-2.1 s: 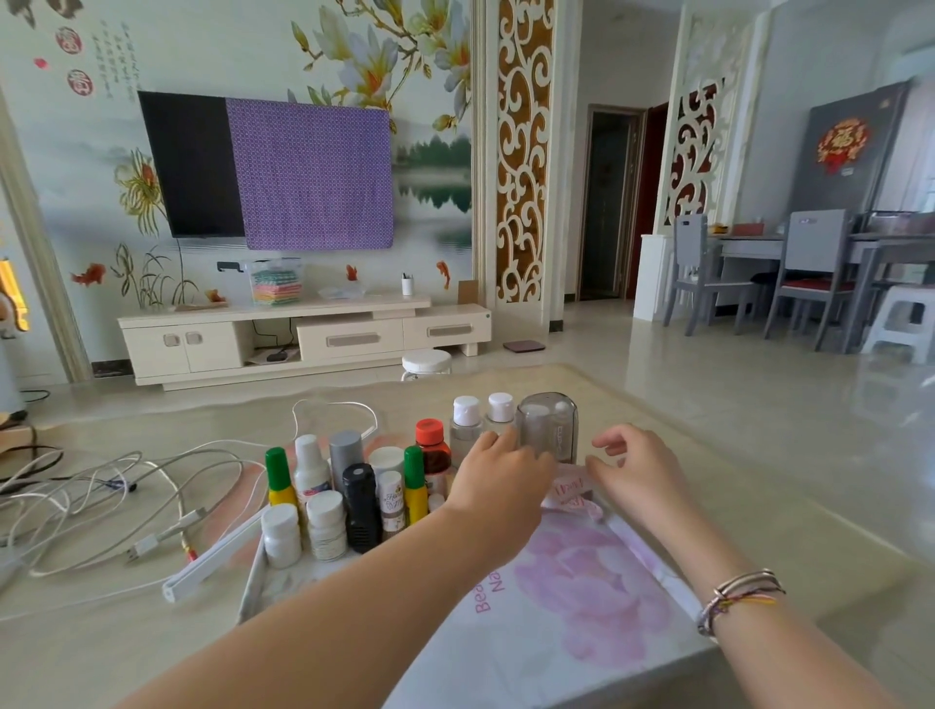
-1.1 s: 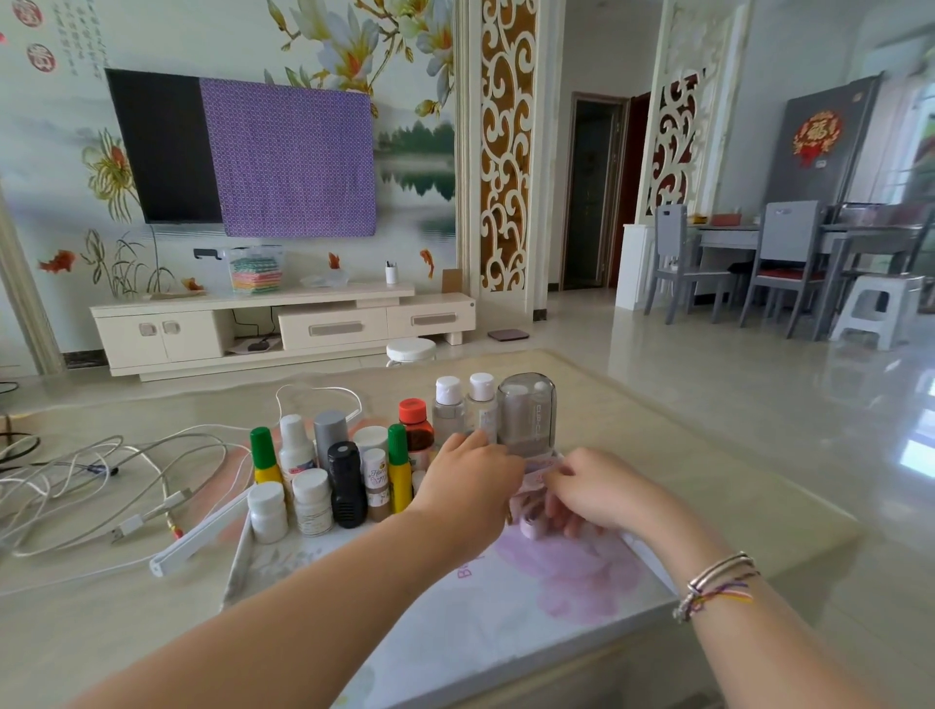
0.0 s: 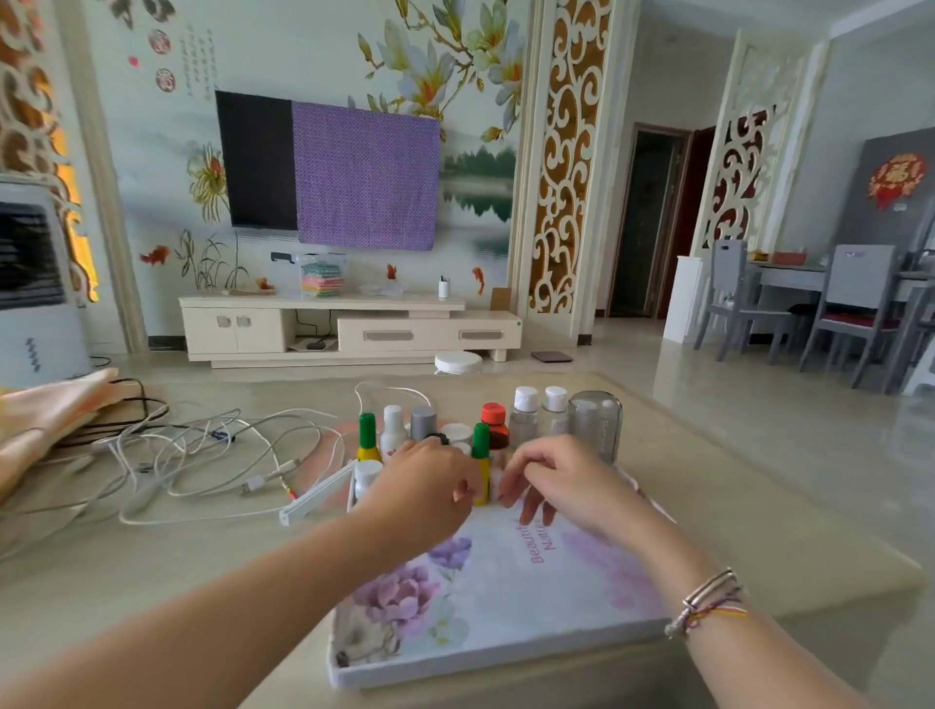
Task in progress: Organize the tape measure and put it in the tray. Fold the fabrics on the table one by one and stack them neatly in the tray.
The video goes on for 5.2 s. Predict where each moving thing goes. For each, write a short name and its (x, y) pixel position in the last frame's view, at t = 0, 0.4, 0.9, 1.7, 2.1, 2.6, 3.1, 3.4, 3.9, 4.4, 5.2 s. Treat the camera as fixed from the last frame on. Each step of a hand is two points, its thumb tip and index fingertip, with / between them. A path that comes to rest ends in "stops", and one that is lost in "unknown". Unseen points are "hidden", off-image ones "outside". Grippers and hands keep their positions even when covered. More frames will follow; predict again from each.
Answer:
pink tape measure: (571, 494) (535, 503) hidden hidden hidden hidden hidden hidden hidden hidden hidden
yellow fabric piece: hidden outside outside outside outside (3, 370) outside outside outside (91, 561) (58, 575)
left hand: (466, 482)/(482, 491) (142, 495)/(169, 489) outside (49, 286)/(54, 308) (32, 439)/(29, 427) outside outside outside outside outside (55, 490)/(63, 475)
right hand: (535, 475)/(502, 495) (242, 475)/(208, 498) outside outside/(2, 351) (176, 319)/(193, 328) (248, 235)/(211, 217) (282, 324)/(266, 315) (277, 475)/(276, 480) (282, 531)/(298, 528) (330, 457)/(312, 426) (209, 482)/(198, 474)

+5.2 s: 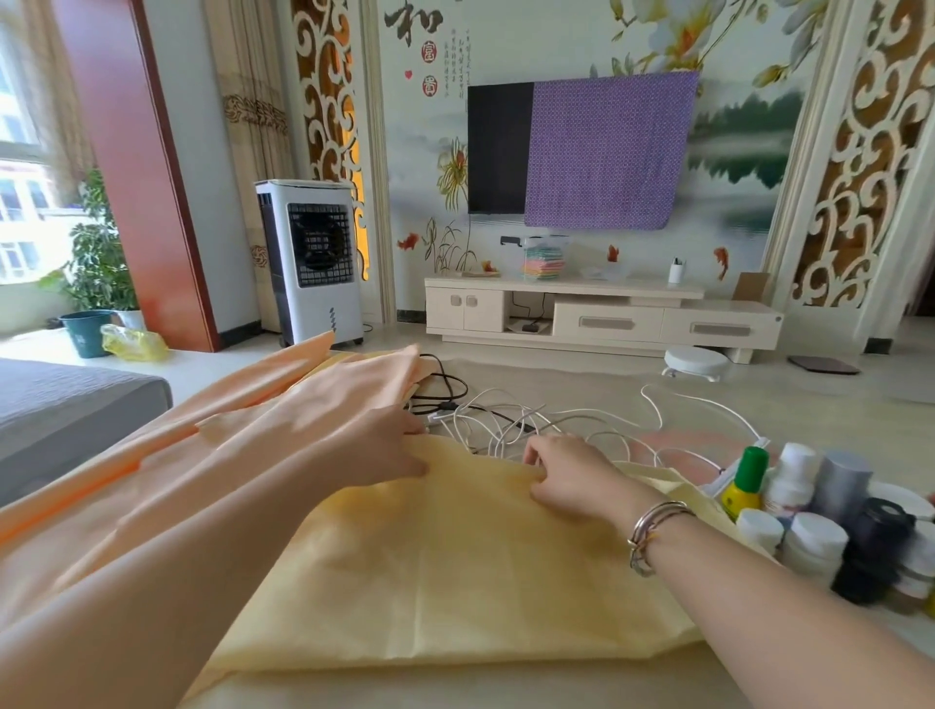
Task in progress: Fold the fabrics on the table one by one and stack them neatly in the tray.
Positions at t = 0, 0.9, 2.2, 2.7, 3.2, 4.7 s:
yellow fabric piece: (460, 567) (417, 555) (435, 553) (433, 557) (444, 538) (408, 579)
left hand: (423, 465)/(423, 450) (296, 468)/(297, 435) (327, 437)/(300, 407) (404, 661)/(413, 591) (286, 577)/(323, 588) (517, 576)/(513, 541)
right hand: (535, 482)/(522, 469) (523, 455)/(518, 456) (533, 460)/(531, 441) (598, 620)/(549, 578) (631, 552)/(646, 586) (575, 528)/(580, 506)

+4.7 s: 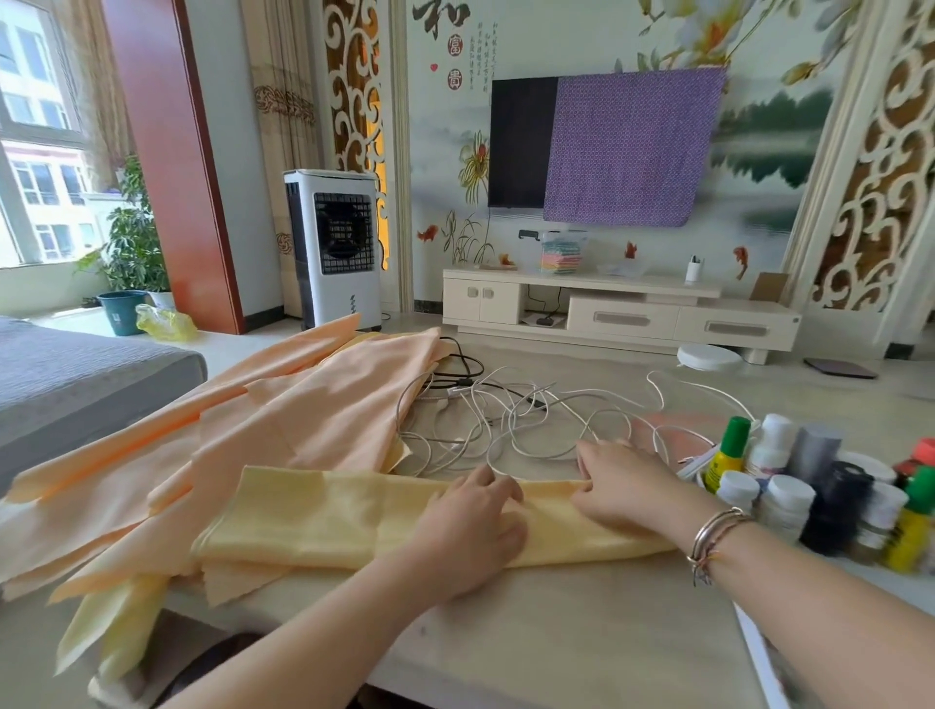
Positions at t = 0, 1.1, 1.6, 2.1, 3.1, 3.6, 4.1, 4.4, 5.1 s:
yellow fabric piece: (431, 519) (506, 539) (495, 534) (489, 537) (511, 530) (575, 549) (597, 543) (598, 542) (923, 529)
left hand: (525, 518)/(522, 491) (541, 522)/(548, 517) (493, 509)/(486, 485) (396, 480)/(375, 459) (433, 451)/(434, 447) (568, 487)/(561, 511) (591, 542)/(580, 487) (605, 569)/(606, 511) (898, 498)/(930, 477)
right hand: (577, 484)/(583, 466) (548, 471)/(559, 482) (530, 500)/(523, 491) (497, 535)/(511, 482) (493, 542)/(500, 485) (615, 456)/(605, 493) (641, 536)/(652, 486) (645, 546)/(669, 489) outside

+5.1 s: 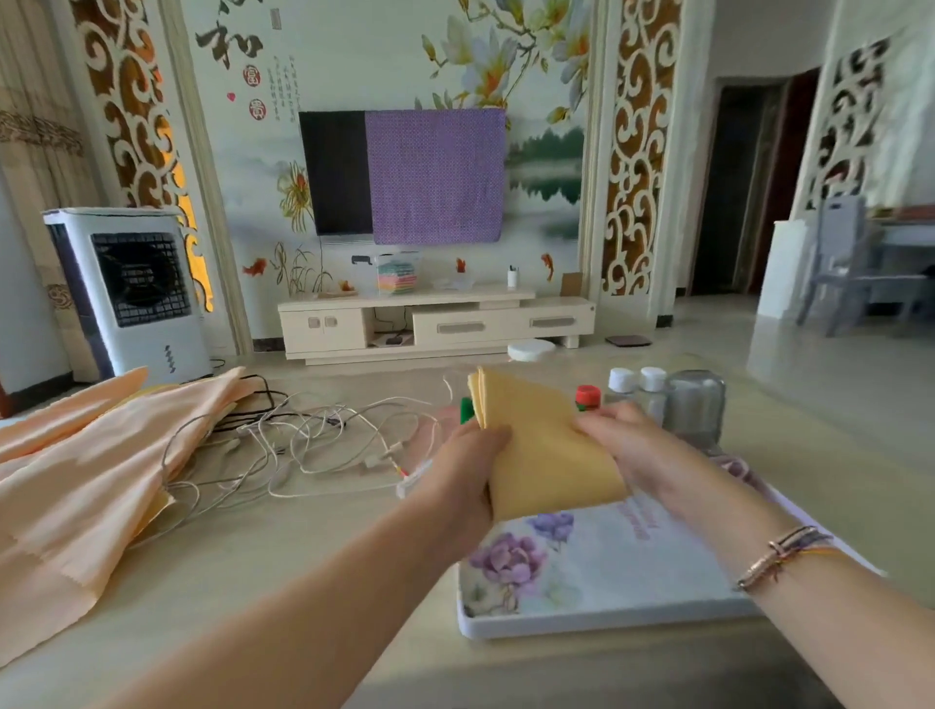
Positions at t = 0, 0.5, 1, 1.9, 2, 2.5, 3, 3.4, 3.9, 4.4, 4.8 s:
yellow fabric piece: (544, 450) (761, 546) (787, 533) (788, 576) (776, 569) (751, 541) (758, 536) (761, 528) (764, 531) (749, 537) (746, 545)
left hand: (512, 433)/(527, 414) (690, 538)/(698, 534) (698, 505)/(701, 502) (705, 506)/(737, 512) (704, 507)/(726, 500) (689, 495)/(662, 486) (695, 517)/(678, 481) (772, 568)/(712, 503) (767, 592)/(693, 489) (709, 516)/(660, 492) (680, 514)/(668, 485)
right hand: (567, 420)/(582, 420) (754, 522)/(754, 516) (825, 536)/(788, 530) (811, 529)/(737, 511) (801, 529)/(736, 501) (781, 512)/(740, 500) (741, 501)/(735, 475) (806, 525)/(780, 533) (772, 504)/(732, 465) (761, 509)/(730, 482) (742, 496)/(719, 485)

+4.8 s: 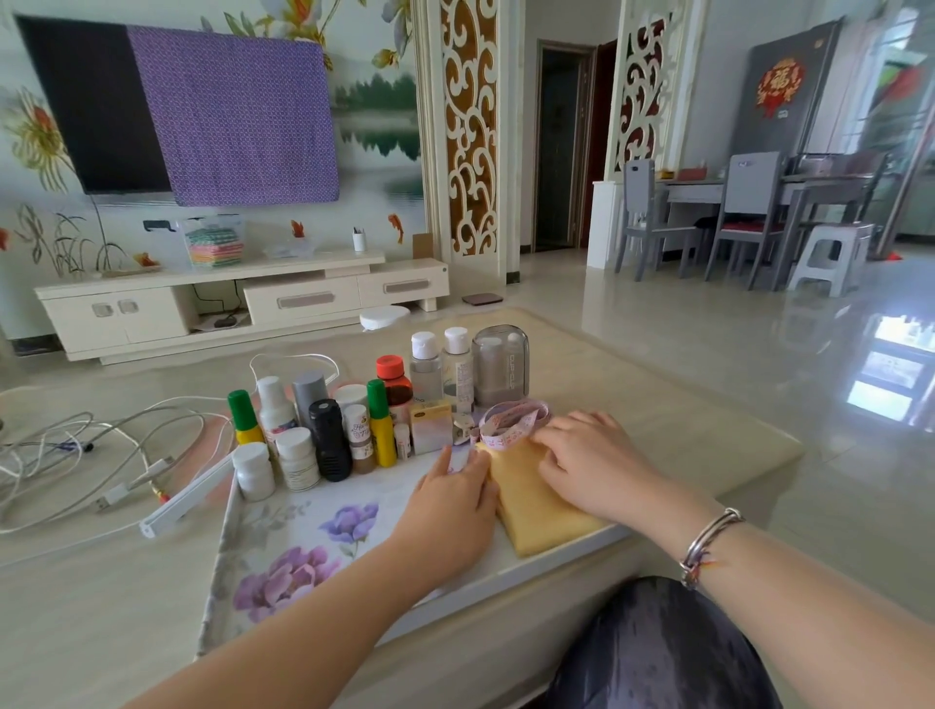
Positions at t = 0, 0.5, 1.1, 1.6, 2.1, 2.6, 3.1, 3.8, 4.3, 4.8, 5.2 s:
left hand: (489, 476)/(482, 447) (237, 485)/(280, 467) outside outside outside outside outside unknown
right hand: (543, 447)/(527, 437) (318, 447)/(304, 460) outside outside outside outside outside outside outside outside outside

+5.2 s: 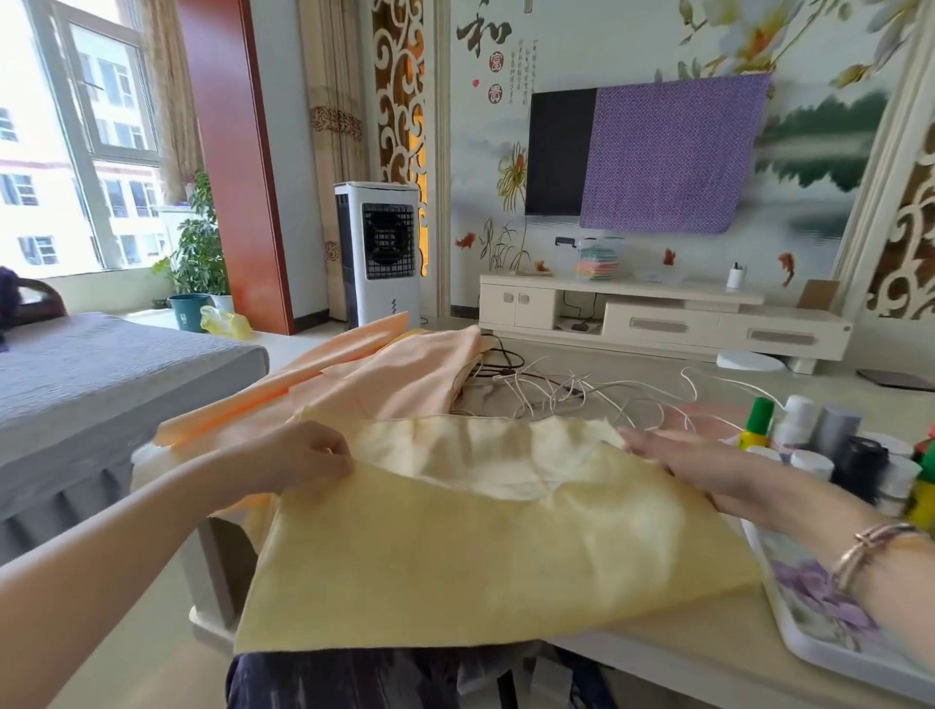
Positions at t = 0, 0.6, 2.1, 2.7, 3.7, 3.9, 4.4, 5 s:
yellow fabric piece: (489, 538) (468, 504) (456, 464) (458, 483) (453, 480) (459, 478) (470, 476) (502, 472)
left hand: (347, 460)/(347, 479) (319, 422)/(321, 436) (407, 498)/(435, 481) (354, 435)/(347, 444) (533, 482)/(525, 447) (542, 491)/(530, 445) (547, 496)/(532, 445) (615, 507)/(597, 453)
right hand: (615, 433)/(609, 460) (599, 404)/(601, 406) (578, 475)/(580, 483) (571, 435)/(568, 433) (579, 463)/(587, 454) (581, 451)/(592, 440) (579, 452)/(596, 447) (632, 407)/(633, 409)

